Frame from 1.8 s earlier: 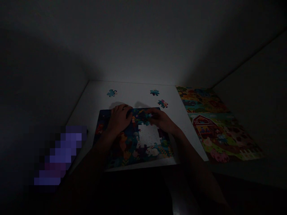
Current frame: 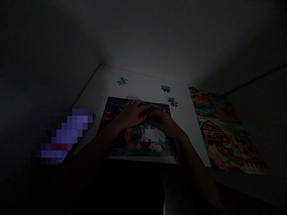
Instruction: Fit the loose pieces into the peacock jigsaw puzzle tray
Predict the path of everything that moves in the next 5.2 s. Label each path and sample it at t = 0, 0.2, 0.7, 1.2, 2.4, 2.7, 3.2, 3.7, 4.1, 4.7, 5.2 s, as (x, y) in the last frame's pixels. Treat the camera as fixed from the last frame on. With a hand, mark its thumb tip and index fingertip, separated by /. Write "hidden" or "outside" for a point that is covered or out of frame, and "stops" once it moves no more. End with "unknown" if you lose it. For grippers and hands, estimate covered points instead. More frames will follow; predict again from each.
pink and teal jigsaw piece: (173, 102) (173, 102) (173, 102) (173, 102) (172, 101) (172, 101) (171, 101) (171, 102) (171, 102) (171, 102) (166, 105)
right hand: (151, 122)/(146, 118) (150, 122)/(146, 119) (149, 122)/(145, 121) (150, 121)/(146, 122) (174, 103)/(172, 101) (174, 105)/(176, 102) (173, 103)/(175, 103) (173, 104)/(176, 105) (174, 104)/(179, 105) (175, 102)/(174, 101) (171, 106)/(170, 105)

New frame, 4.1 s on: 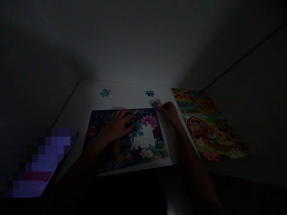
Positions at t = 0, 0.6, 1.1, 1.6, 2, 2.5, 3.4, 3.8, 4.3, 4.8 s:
pink and teal jigsaw piece: (156, 105) (155, 106) (151, 110) (149, 116) (147, 121) (145, 125) (145, 129) stops
right hand: (158, 107)/(163, 107) (158, 105)/(159, 105) (155, 110)/(154, 108) (152, 116)/(150, 115) (151, 121)/(147, 120) (148, 125)/(147, 122) (145, 134)/(144, 127) (145, 134)/(144, 128) (145, 135)/(141, 132) (145, 134)/(141, 130)

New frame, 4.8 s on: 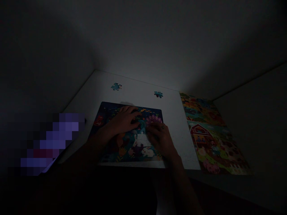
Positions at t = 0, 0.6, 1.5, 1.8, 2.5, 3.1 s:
left hand: (138, 122)/(141, 115) (138, 122)/(141, 115) (138, 122)/(140, 114) (141, 123)/(141, 113) (144, 135)/(145, 124) (108, 156)/(112, 142)
right hand: (149, 133)/(145, 128) (152, 132)/(148, 128) (157, 130)/(155, 130) (154, 127)/(154, 125) (153, 129)/(150, 119) (151, 119)/(153, 111)

